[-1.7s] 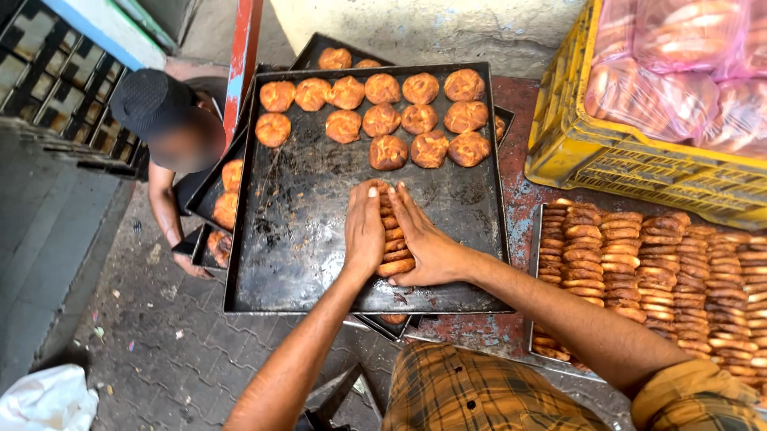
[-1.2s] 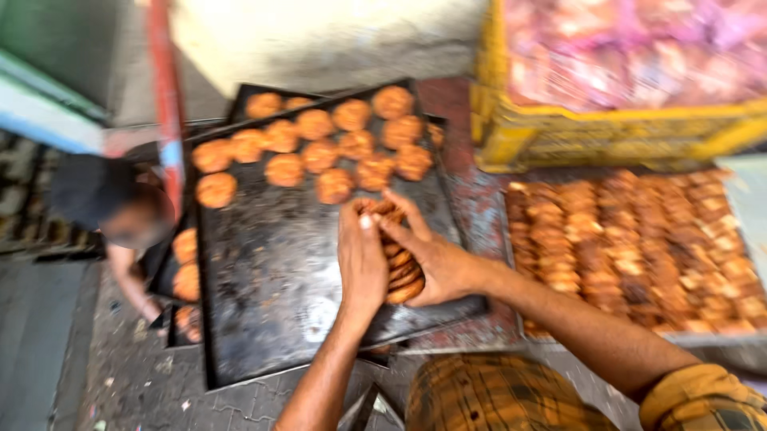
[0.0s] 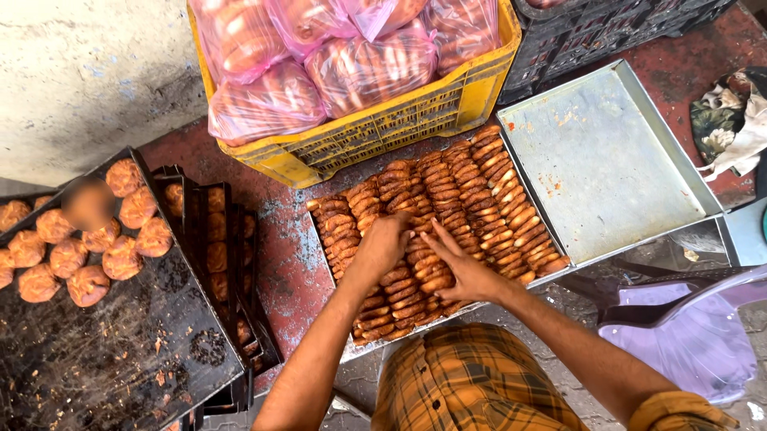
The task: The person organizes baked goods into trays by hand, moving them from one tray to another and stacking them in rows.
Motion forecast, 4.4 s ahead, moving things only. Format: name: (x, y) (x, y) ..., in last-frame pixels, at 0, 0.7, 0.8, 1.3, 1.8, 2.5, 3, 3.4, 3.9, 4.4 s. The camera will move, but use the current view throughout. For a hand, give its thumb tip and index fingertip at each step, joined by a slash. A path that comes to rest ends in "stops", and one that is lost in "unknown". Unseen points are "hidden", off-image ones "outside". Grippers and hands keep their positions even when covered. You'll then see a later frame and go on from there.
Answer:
stack of golden-brown buns: (423, 255) (423, 257) (427, 257) (429, 258) (428, 259) (408, 243) (408, 243) hidden hidden hidden
stack of golden-brown buns: hidden hidden hidden hidden hidden hidden hidden (79, 260) (76, 247) (81, 276)
round golden-brown bun: (88, 286) (88, 286) (88, 286) (88, 286) (88, 286) (88, 286) (88, 286) (79, 268) (17, 293) (46, 295)
left hand: (408, 232)/(410, 222) (425, 232)/(421, 227) (425, 236)/(423, 228) (427, 232)/(425, 225) (423, 257)/(435, 232) (401, 239)/(400, 217) (194, 332)/(191, 309) (44, 277)/(17, 275) (14, 311)/outside (37, 317)/outside
right hand: (438, 294)/(425, 229) (438, 291)/(430, 239) (439, 287)/(431, 236) (440, 286)/(436, 237) (438, 288)/(443, 241) (428, 290)/(440, 233) (313, 247)/(305, 215) (79, 266)/(74, 252) (79, 256)/(76, 239) (85, 282)/(77, 259)

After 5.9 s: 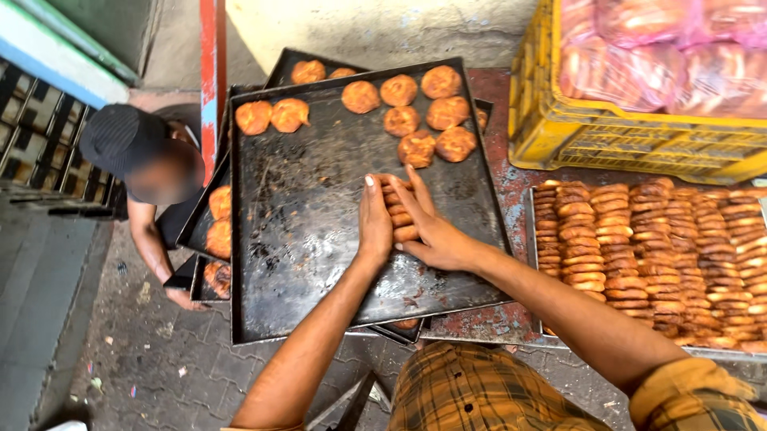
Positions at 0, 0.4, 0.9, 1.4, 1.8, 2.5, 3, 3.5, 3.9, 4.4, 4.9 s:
stack of golden-brown buns: (400, 212) (423, 232) (618, 247) (751, 284) (761, 319) (692, 335) hidden hidden hidden hidden hidden
round golden-brown bun: hidden hidden hidden hidden (688, 253) (593, 265) (603, 268) (599, 269) (618, 267) (586, 265) (518, 235)
left hand: (367, 178)/(395, 182) (399, 194)/(414, 200) (612, 221)/(596, 210) (751, 255)/(726, 240) (739, 253)/(714, 246) (621, 260)/(569, 250) (628, 256)/(586, 243) (625, 255)/(588, 241) (646, 252)/(614, 238) (629, 269)/(598, 252) (564, 242)/(532, 215)
right hand: (402, 246)/(394, 178) (414, 269)/(416, 196) (602, 288)/(644, 247) (720, 322)/outside (753, 344)/outside (654, 365)/(662, 323) (642, 361)/(664, 321) (640, 362)/(678, 331) (639, 368)/(687, 330) (641, 365)/(676, 323) (584, 243)/(580, 218)

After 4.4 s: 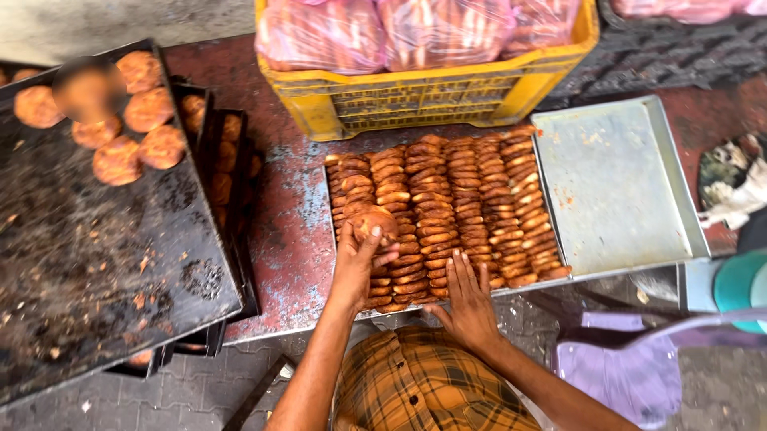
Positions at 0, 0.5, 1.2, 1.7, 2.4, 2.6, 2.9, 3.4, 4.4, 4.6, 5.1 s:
round golden-brown bun: (374, 226) (232, 233) (139, 156) (128, 141) hidden hidden hidden hidden hidden hidden hidden
stack of golden-brown buns: hidden hidden (177, 136) (178, 121) (163, 89) (162, 99) (138, 151) (103, 215) (234, 204) (378, 198) (461, 184)
left hand: (377, 229)/(366, 215) (241, 236)/(223, 211) (159, 168)/(128, 138) (136, 143)/(106, 116) (120, 196)/(70, 143) (113, 197)/(69, 147) (95, 202)/(48, 153) (19, 194)/(79, 176) (184, 157)/(221, 148) (361, 154)/(375, 148) (466, 142)/(462, 141)
right hand: (428, 308)/(453, 261) (301, 222)/(293, 197) (196, 145)/(173, 128) (185, 142)/(170, 97) (164, 117)/(170, 71) (159, 124)/(161, 63) (144, 184)/(138, 135) (125, 260)/(104, 180) (238, 259)/(234, 152) (370, 248)/(389, 153) (452, 217)/(469, 145)

